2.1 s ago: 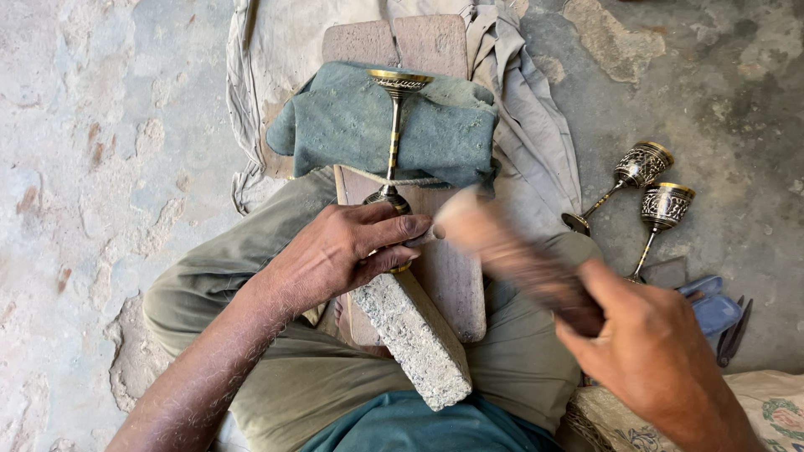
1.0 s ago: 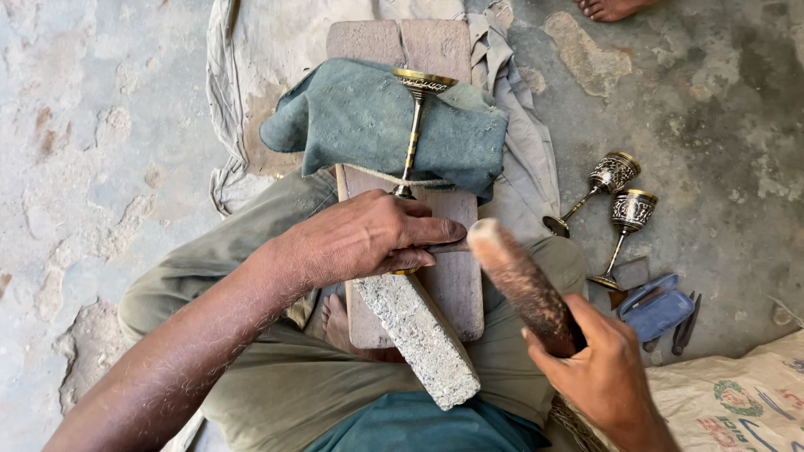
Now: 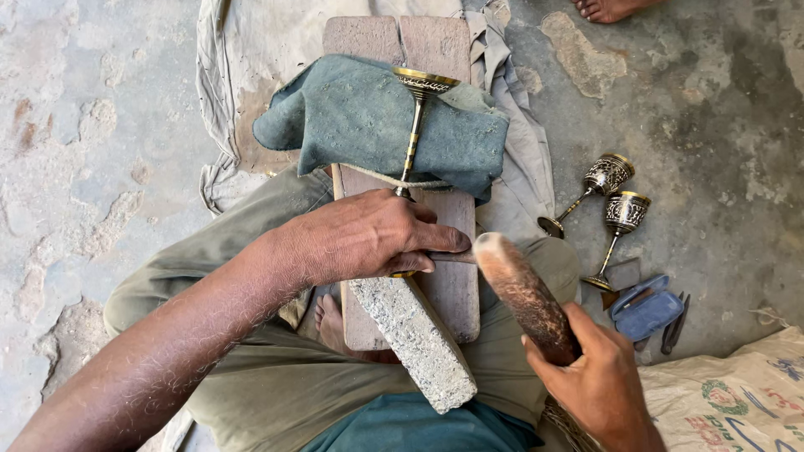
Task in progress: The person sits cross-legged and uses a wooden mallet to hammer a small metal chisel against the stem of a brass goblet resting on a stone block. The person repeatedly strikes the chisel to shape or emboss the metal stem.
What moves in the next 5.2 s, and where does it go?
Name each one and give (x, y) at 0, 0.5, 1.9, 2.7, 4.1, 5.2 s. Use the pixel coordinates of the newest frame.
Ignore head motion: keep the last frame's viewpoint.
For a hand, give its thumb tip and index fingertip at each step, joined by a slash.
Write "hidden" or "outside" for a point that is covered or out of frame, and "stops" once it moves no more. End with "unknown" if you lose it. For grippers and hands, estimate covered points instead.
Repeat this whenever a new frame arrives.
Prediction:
wooden mallet stick: (528, 299) (626, 318) (577, 239) (619, 258) (613, 215) (519, 219)
small metal chisel: (447, 256) (447, 254) (426, 229) (436, 239) (397, 222) (398, 232)
left hand: (433, 276)/(469, 246) (434, 271)/(467, 244) (419, 254)/(433, 218) (424, 261)/(448, 226) (404, 244)/(382, 225) (403, 251)/(402, 224)
right hand: (526, 342)/(548, 323) (539, 336)/(567, 317) (546, 287)/(577, 246) (553, 298)/(578, 282) (569, 270)/(602, 233) (574, 276)/(578, 218)

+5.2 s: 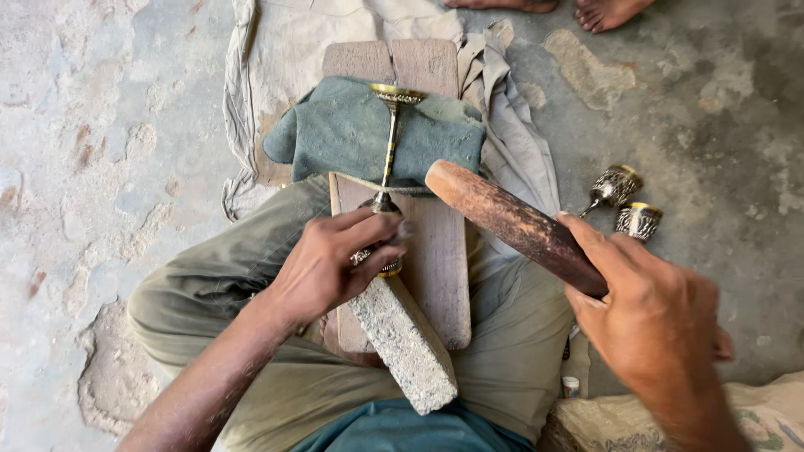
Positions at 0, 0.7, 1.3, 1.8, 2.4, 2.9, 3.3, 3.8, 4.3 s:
wooden mallet stick: (518, 229) (465, 333) (462, 339) (562, 294) (617, 236) (564, 232) (635, 211) (553, 233) (592, 199)
small metal chisel: (394, 236) (360, 313) (362, 318) (374, 233) (436, 223) (442, 220) (435, 209) stops
left hand: (399, 254)/(398, 228) (361, 317)/(365, 298) (361, 322)/(367, 302) (382, 257)/(376, 230) (427, 243)/(443, 209) (429, 244)/(448, 205) (428, 234)/(444, 190) (428, 240)/(449, 195) (422, 237)/(441, 192)
right hand: (574, 286)/(575, 227) (393, 403)/(416, 360) (396, 401)/(418, 358) (537, 359)/(561, 281) (586, 293)/(607, 270) (593, 274)/(595, 231) (595, 276)/(606, 236) (595, 277)/(597, 234) (596, 271)/(604, 225)

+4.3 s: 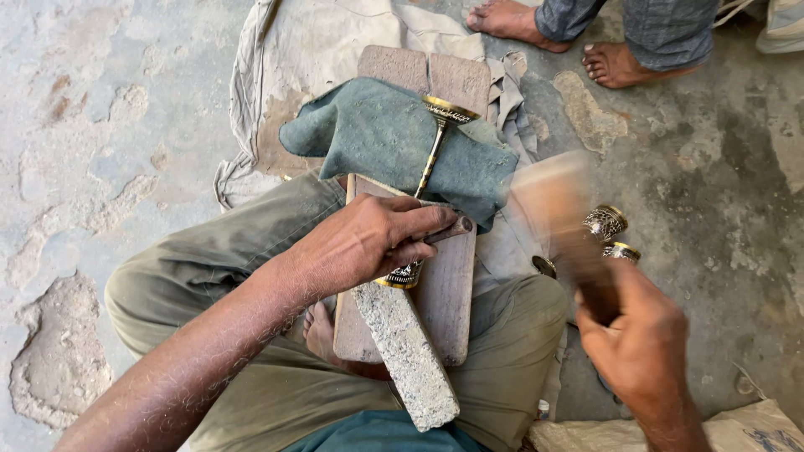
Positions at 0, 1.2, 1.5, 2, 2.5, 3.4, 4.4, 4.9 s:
wooden mallet stick: (575, 239) (591, 217) (631, 209) (621, 292) (635, 208) (582, 213) (589, 225) (598, 228)
right hand: (571, 303)/(584, 264) (588, 281)/(598, 246) (586, 282)/(599, 239) (496, 287)/(522, 263) (581, 279)/(591, 231) (592, 279)/(597, 238) (590, 288)/(597, 252) (596, 289)/(599, 264)

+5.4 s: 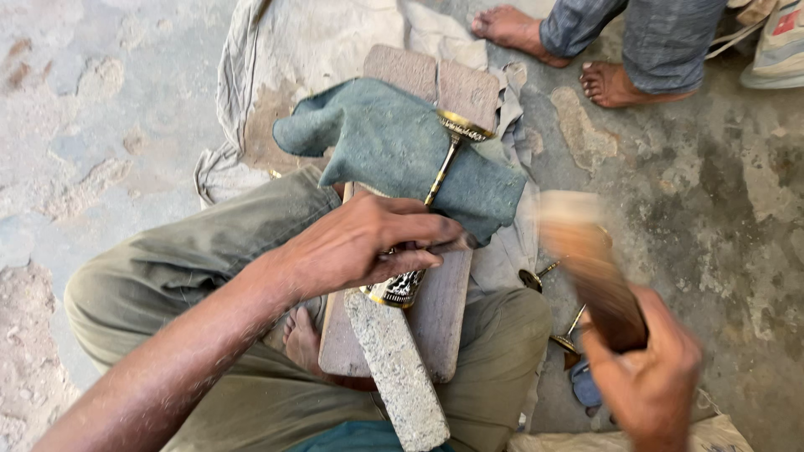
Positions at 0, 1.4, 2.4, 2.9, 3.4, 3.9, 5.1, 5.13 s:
wooden mallet stick: (593, 274) (654, 180) (561, 234) (574, 210) (584, 210) (557, 243) (532, 162) (524, 203)
small metal chisel: (447, 244) (420, 217) (430, 218) (429, 223) (433, 225) (427, 226) (407, 209) (406, 211)
left hand: (436, 262)/(463, 225) (427, 247)/(411, 219) (428, 253)/(435, 213) (427, 254)/(438, 209) (427, 257)/(438, 210) (422, 253)/(430, 209) (410, 241)/(405, 206) (411, 240)/(406, 204)
right hand: (589, 320)/(600, 293) (626, 273)/(659, 205) (605, 280)/(610, 197) (597, 285)/(614, 208) (595, 286)/(618, 212) (604, 299)/(610, 227) (584, 230)/(583, 141) (584, 233)/(581, 147)

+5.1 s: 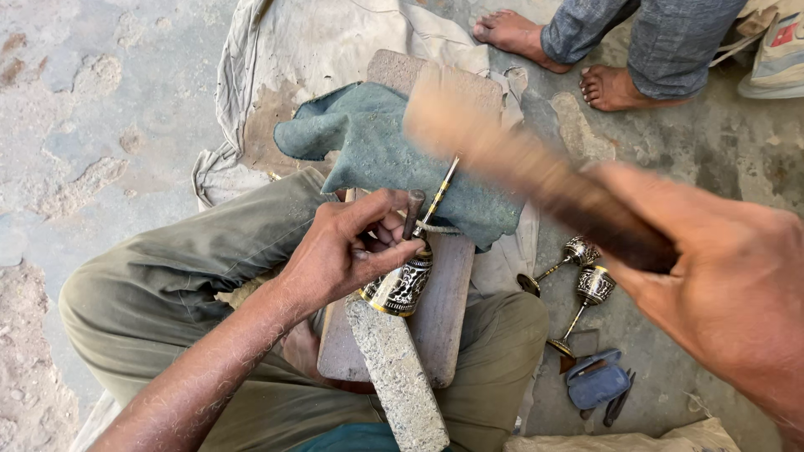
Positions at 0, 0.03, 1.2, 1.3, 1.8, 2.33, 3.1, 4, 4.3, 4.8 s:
wooden mallet stick: (540, 176) (530, 216) (538, 184) (727, 150) (579, 320) (541, 378) (528, 387) (552, 393) (530, 386) (591, 414)
small metal chisel: (411, 217) (410, 219) (414, 228) (416, 225) (438, 282) (448, 309) (432, 327) (452, 325) stops
left hand: (413, 250)/(409, 214) (414, 249)/(410, 212) (420, 260)/(411, 231) (419, 254)/(411, 224) (427, 307)/(441, 269) (426, 320)/(474, 303) (414, 330)/(456, 325) (422, 331)/(482, 326) (419, 333)/(474, 327) (421, 331)/(474, 321)
right hand: (589, 245)/(593, 158) (589, 248)/(590, 163) (600, 253)/(611, 181) (602, 218)/(645, 142) (487, 321)/(509, 284) (501, 406)/(524, 401) (492, 395)/(517, 391) (501, 411)/(531, 403) (507, 409)/(527, 406) (513, 413)/(534, 409)

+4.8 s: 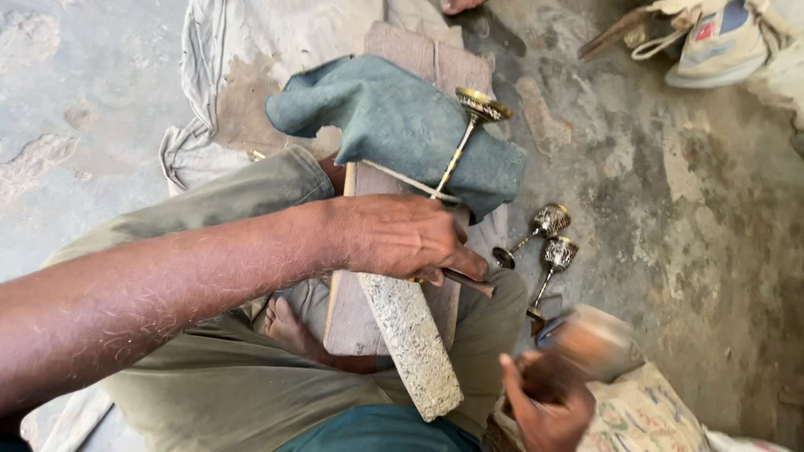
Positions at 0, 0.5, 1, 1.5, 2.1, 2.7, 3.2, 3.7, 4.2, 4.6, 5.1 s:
wooden mallet stick: (575, 354) (619, 381) (553, 340) (524, 327) (604, 375) (590, 326) (599, 339) (654, 331) (546, 308) (528, 305) (529, 304)
small metal chisel: (467, 281) (468, 280) (466, 279) (466, 274) (461, 278) (462, 258) (464, 263) (463, 247) (465, 258) stops
left hand: (441, 286)/(491, 273) (440, 284)/(495, 275) (440, 283)/(494, 277) (438, 286)/(490, 273) (435, 288)/(485, 278) (440, 272)/(483, 245) (442, 275)/(482, 258) (449, 263)/(476, 238) (449, 273)/(491, 255) (446, 273)/(478, 251) (443, 273)/(477, 255)
right hand: (507, 362)/(526, 356) (522, 358)/(540, 358) (509, 360)/(529, 356) (507, 355)/(530, 342) (518, 351)/(539, 342) (511, 360)/(534, 333) (524, 348)/(549, 334) (545, 358)/(574, 341) (527, 346)/(552, 324) (528, 348)/(553, 323) (536, 340)/(556, 330)

